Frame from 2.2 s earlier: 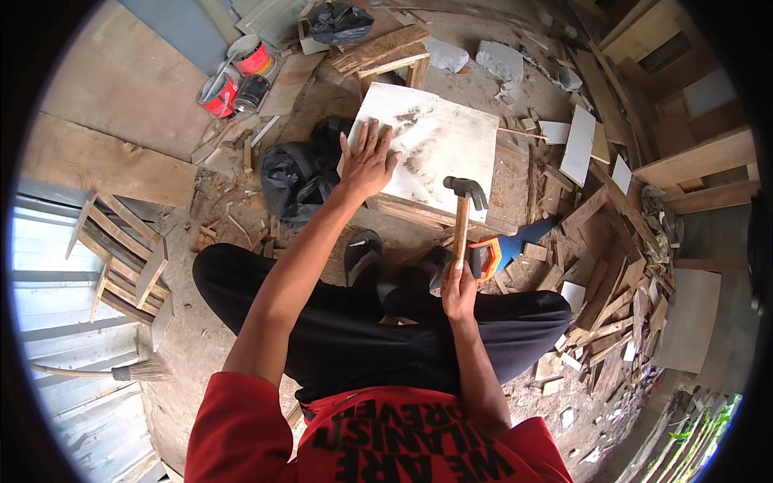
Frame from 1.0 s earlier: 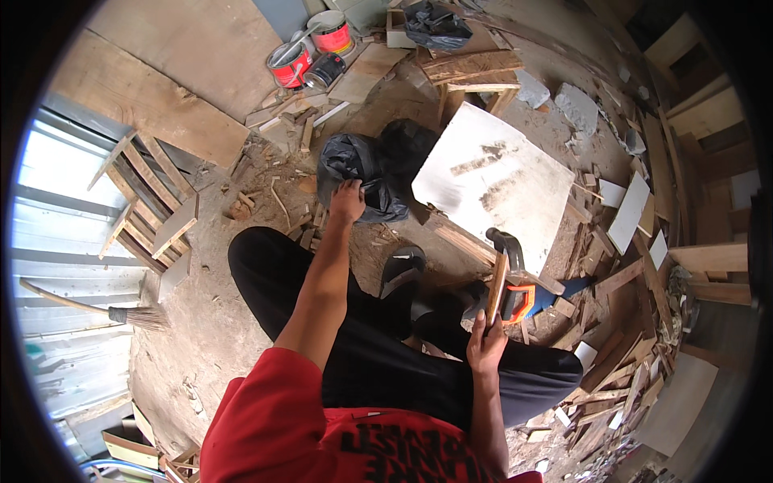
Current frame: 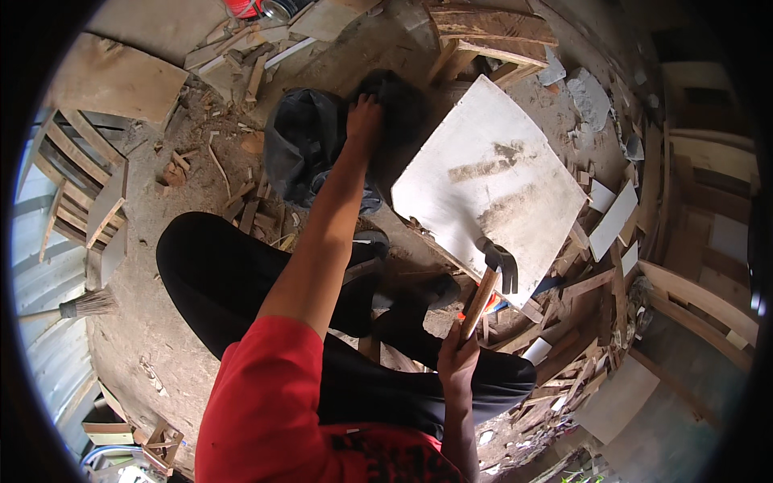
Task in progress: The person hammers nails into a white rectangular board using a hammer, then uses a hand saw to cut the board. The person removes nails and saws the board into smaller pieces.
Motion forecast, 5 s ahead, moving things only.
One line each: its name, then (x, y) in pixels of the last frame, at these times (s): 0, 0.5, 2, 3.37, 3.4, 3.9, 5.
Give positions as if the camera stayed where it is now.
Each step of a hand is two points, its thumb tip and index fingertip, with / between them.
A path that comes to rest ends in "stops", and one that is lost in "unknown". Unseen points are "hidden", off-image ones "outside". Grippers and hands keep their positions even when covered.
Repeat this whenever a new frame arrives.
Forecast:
claw hammer with wooden handle: (486, 287) (478, 274) (505, 279) (504, 285) (505, 285) (497, 279) (486, 291)
small metal nail: hidden hidden (452, 228) (454, 241) (454, 243) (461, 246) (466, 249)
left hand: (373, 116)/(375, 111) (356, 99)/(365, 86) (452, 233)/(453, 214) (457, 243)/(454, 233) (457, 245)/(455, 235) (459, 248)/(460, 239) (463, 250)/(465, 243)
right hand: (453, 324)/(450, 333) (451, 315)/(452, 320) (472, 310)/(456, 320) (473, 313)/(454, 324) (473, 315)/(454, 325) (473, 326)/(455, 329) (466, 340)/(454, 342)

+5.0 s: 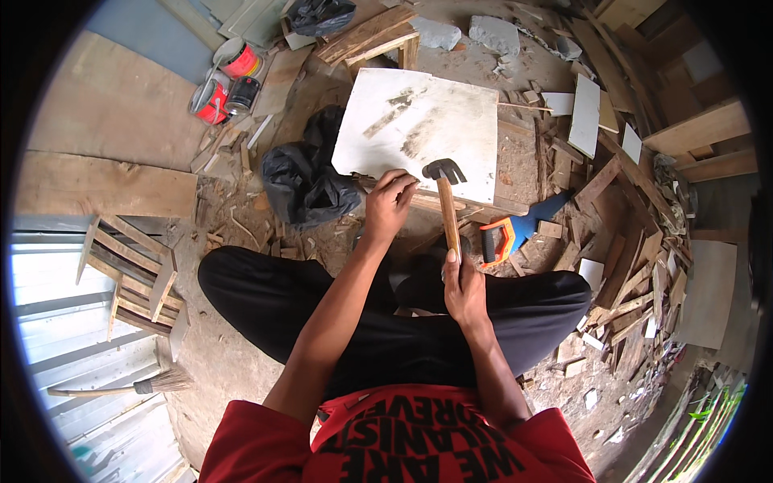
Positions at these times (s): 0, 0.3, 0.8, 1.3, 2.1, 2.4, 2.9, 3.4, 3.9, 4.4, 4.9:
right hand: (451, 252)/(452, 266) (449, 255)/(449, 270) (453, 260)/(459, 267) (455, 261)/(461, 267) (453, 270)/(459, 271) (445, 265)/(452, 271) (444, 271)/(449, 275) (445, 266)/(449, 275) stops

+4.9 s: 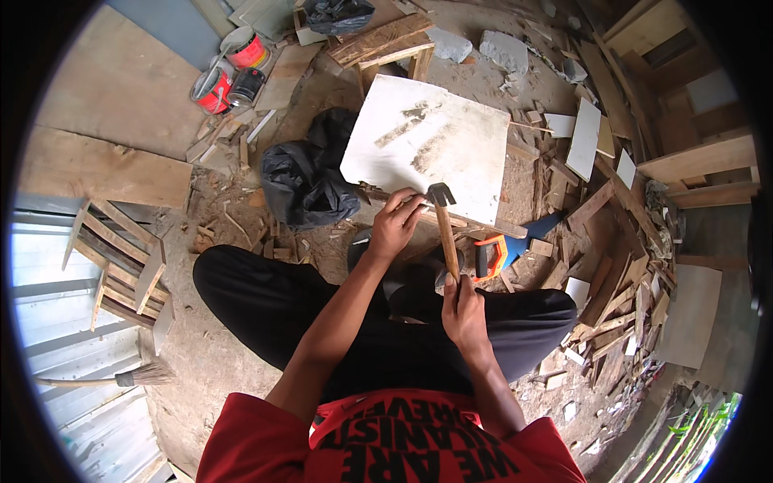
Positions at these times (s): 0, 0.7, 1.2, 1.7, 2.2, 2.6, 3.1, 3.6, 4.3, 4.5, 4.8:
claw hammer with wooden handle: (444, 227) (456, 217) (437, 248) (542, 321) (528, 238) (444, 243) (576, 366) (454, 265) (445, 239) (444, 238) (433, 273)
left hand: (421, 209)/(422, 197) (379, 126)/(348, 124) (383, 130)/(352, 134) (383, 129)/(352, 133) (386, 131)/(354, 136) (386, 131)/(357, 136) (385, 132)/(356, 138) (386, 132)/(355, 137) (383, 131)/(352, 126) (355, 129)/(328, 118) (325, 173)/(304, 171)
right hand: (450, 280)/(456, 286) (456, 277)/(452, 285) (444, 294)/(446, 304) (479, 320)/(461, 309) (506, 314)/(480, 307) (451, 291)/(446, 306) (521, 344)/(491, 305) (456, 315)/(449, 317) (446, 285)/(451, 295) (445, 286)/(453, 292) (452, 297)/(467, 294)

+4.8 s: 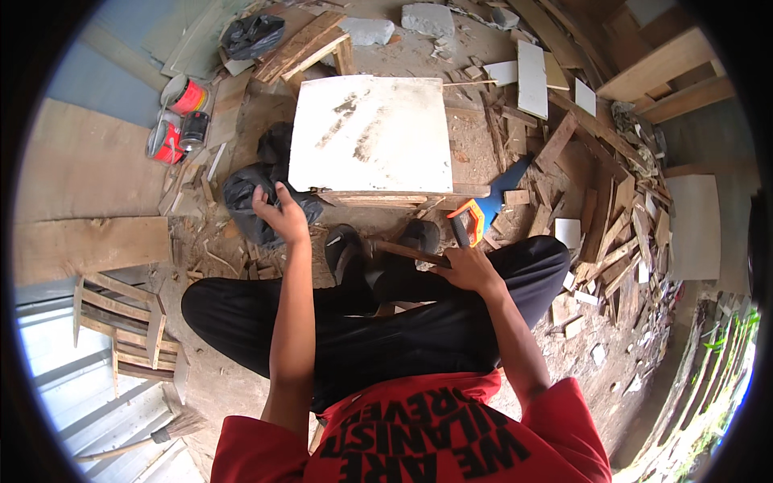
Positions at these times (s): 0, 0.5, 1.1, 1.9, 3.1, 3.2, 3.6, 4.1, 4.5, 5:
claw hammer with wooden handle: (405, 251) (515, 231) (553, 220) stops
white board on wooden frame: (371, 135) (371, 135) (378, 134) (351, 129) (350, 134) (349, 130) (403, 100) (407, 102) stops
left hand: (279, 187)/(261, 190) (306, 192)/(328, 204) (376, 173)/(372, 187) (335, 171)/(344, 195) (346, 180)/(343, 185) (340, 174)/(337, 179) (352, 115)/(345, 125) (450, 139)/(441, 112) (442, 141)/(444, 134) (261, 201)/(263, 198)
right hand: (435, 270)/(450, 264) (523, 243)/(539, 242) (452, 228)/(453, 223) (445, 229)/(459, 214) (414, 97)/(422, 96) (421, 98)/(432, 105) (463, 126)/(465, 133) (469, 137)/(469, 139) (471, 136)/(491, 131) (407, 84)/(428, 52)

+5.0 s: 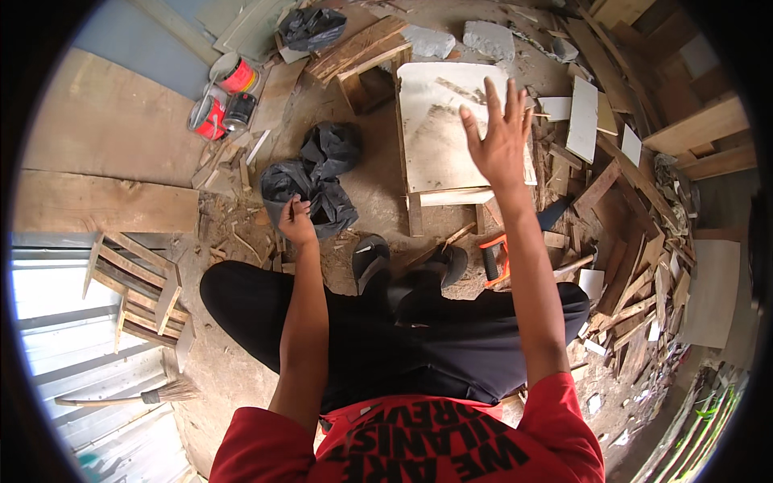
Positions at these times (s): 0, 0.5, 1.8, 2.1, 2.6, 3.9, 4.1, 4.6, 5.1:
claw hammer with wooden handle: (576, 264) (576, 264) (576, 264) (576, 264) (576, 264) (572, 257) (582, 264) (565, 251) (561, 254)
small metal nail: hidden hidden (315, 150) (346, 114) (492, 163) (479, 168) (493, 165) (493, 166) (499, 162)
left hand: (296, 197)/(299, 194) (304, 175)/(303, 171) (314, 150)/(311, 152) (340, 114)/(343, 113) (482, 160)/(483, 159) (479, 169)/(483, 164) (494, 172)/(499, 158) (498, 170)/(499, 154) (504, 166)/(500, 157)
right hand: (463, 111)/(489, 81) (453, 141)/(464, 114) (456, 145)/(470, 120) (462, 141)/(476, 124) (548, 251)/(544, 254) (557, 256)/(557, 265) (570, 260)/(566, 266) (548, 260)/(545, 270) (545, 263)/(543, 276)

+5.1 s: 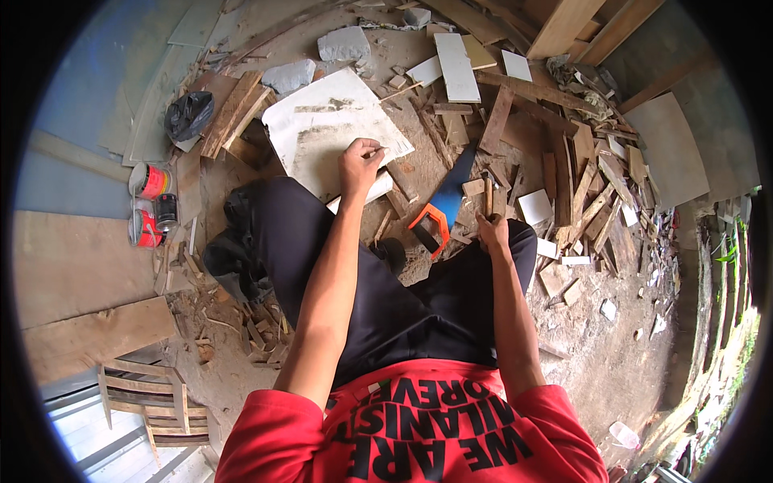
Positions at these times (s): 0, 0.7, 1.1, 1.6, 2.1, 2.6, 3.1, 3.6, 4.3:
claw hammer with wooden handle: (488, 197) (482, 200) (476, 202) (471, 192) (418, 175) (408, 169) stops
left hand: (384, 151)/(377, 146) (386, 157)/(386, 151) (387, 155)/(384, 150) (388, 157)/(386, 151) (387, 156)/(385, 155) stops
right hand: (478, 213)/(483, 225) (472, 216)/(483, 222) (470, 220)/(482, 223) (467, 218)/(470, 226) (426, 218)/(428, 225) (421, 211)/(426, 218) stops

